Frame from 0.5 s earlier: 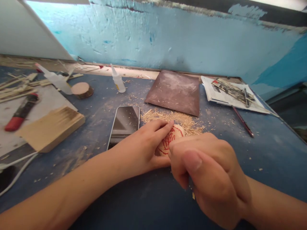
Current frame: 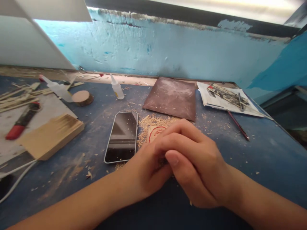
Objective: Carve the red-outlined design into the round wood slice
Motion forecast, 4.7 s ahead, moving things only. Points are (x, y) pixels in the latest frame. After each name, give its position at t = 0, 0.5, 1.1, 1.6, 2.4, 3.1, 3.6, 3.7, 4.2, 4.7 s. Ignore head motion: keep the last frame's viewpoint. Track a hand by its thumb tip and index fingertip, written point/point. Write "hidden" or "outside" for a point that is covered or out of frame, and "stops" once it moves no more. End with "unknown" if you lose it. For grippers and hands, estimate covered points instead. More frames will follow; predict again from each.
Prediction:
wood slice with red design: (163, 140) (156, 136) (159, 140) stops
wooden-handled carving knife: hidden (175, 133) (176, 137) (174, 136) (175, 135) (175, 144) stops
right hand: (164, 162)/(158, 166) (167, 142)/(167, 137) (172, 135)/(177, 138) (172, 136)/(175, 137) (170, 135)/(175, 135) (170, 145)/(173, 148) (169, 149)/(175, 153) stops

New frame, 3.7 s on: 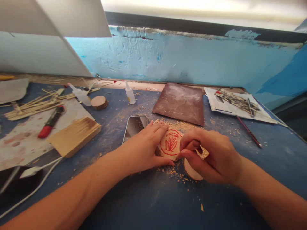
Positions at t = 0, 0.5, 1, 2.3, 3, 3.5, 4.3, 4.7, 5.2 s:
wood slice with red design: (171, 143) (171, 143) (171, 142) (170, 142) (171, 142) (171, 143) (172, 143) (172, 143) (170, 133)
wooden-handled carving knife: (189, 148) (189, 148) (189, 148) (186, 142) (186, 142) (186, 142) (186, 150) (195, 140) (192, 145)
left hand: (175, 162)/(172, 127) (174, 162)/(172, 127) (175, 162)/(171, 128) (173, 164)/(168, 126) (173, 162)/(171, 127) (173, 163)/(170, 128) (175, 161)/(172, 129) (175, 163)/(173, 130) (178, 152)/(167, 118)
right hand: (182, 151)/(189, 155) (181, 151)/(188, 155) (181, 153)/(189, 157) (177, 145)/(186, 151) (177, 147)/(186, 152) (177, 146)/(186, 152) (177, 157)/(191, 162) (185, 150)/(190, 151) (182, 143)/(194, 151)

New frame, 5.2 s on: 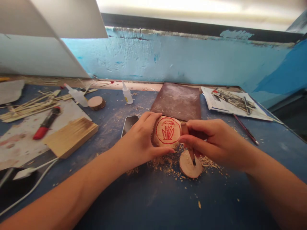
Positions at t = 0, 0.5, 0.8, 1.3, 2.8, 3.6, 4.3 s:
wood slice with red design: (167, 132) (170, 137) (171, 145) (173, 145) (170, 144) stops
wooden-handled carving knife: (189, 143) (186, 137) (195, 131) (205, 130) hidden hidden hidden
plain round wood slice: (191, 164) (182, 163) stops
left hand: (175, 151)/(164, 118) (180, 155)/(167, 124) (178, 142)/(168, 130) (184, 143)/(166, 136) (178, 148)/(168, 133) (176, 148)/(168, 135) (177, 150)/(168, 135)
right hand: (178, 141)/(190, 149) (178, 141)/(185, 144) (187, 125)/(197, 134) (218, 106)/(199, 139) (203, 134)/(216, 179) (193, 138)/(204, 182) (207, 116)/(207, 159)

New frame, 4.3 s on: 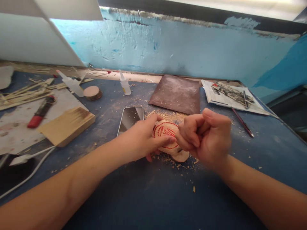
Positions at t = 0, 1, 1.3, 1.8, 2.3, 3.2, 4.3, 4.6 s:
wooden-handled carving knife: hidden hidden hidden (202, 147) (214, 138) (193, 127) (224, 125) (221, 130)
left hand: (175, 139)/(166, 126) (174, 138)/(163, 125) (174, 138)/(163, 125) (174, 140)/(161, 126) (177, 140)/(162, 124) (176, 140)/(171, 123) (177, 156)/(175, 119) (176, 158)/(174, 120)
right hand: (206, 103)/(203, 146) (210, 121)/(207, 167) (187, 110)/(193, 148) (174, 152)/(167, 165) (244, 93)/(219, 173) (185, 101)/(194, 137) (198, 102)/(207, 158) (192, 111)/(203, 162)

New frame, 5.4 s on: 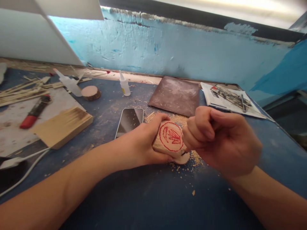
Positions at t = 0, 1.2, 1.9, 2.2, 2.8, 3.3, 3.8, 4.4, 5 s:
wooden-handled carving knife: (187, 151) hidden hidden hidden hidden hidden hidden (182, 149) (186, 143)
left hand: (176, 161)/(171, 123) (176, 161)/(175, 121) (175, 159)/(176, 120) (175, 159)/(177, 120) (175, 159)/(176, 121) (176, 159)/(176, 120) (174, 158)/(173, 119) (171, 160)/(167, 124) (172, 160)/(165, 123)
right hand: (234, 90)/(220, 141) (210, 92)/(215, 152) (213, 88)/(220, 152) (203, 93)/(212, 153) (193, 98)/(207, 152) (195, 94)/(211, 149) (196, 100)/(203, 147) (200, 91)/(207, 135) (219, 76)/(218, 132)

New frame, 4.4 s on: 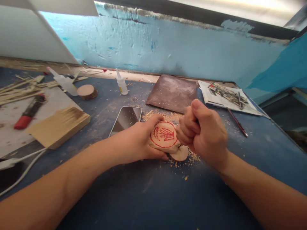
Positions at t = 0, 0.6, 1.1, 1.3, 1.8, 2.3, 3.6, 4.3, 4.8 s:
wooden-handled carving knife: (179, 146) (183, 140) (185, 141) (179, 147) (179, 146) (180, 145) (179, 146) hidden hidden
left hand: (169, 157)/(165, 122) (170, 157)/(163, 121) (169, 159)/(162, 121) (168, 158)/(162, 121) (170, 158)/(162, 122) (168, 160)/(163, 122) (170, 158)/(163, 122) (170, 158)/(167, 119) (174, 155)/(176, 116)
right hand: (196, 87)/(203, 132) (214, 72)/(215, 128) (224, 61)/(220, 123) (208, 77)/(207, 127) (197, 84)/(201, 128) (190, 90)/(200, 128) (196, 88)/(201, 129) (204, 83)/(205, 135) (198, 89)/(214, 149)

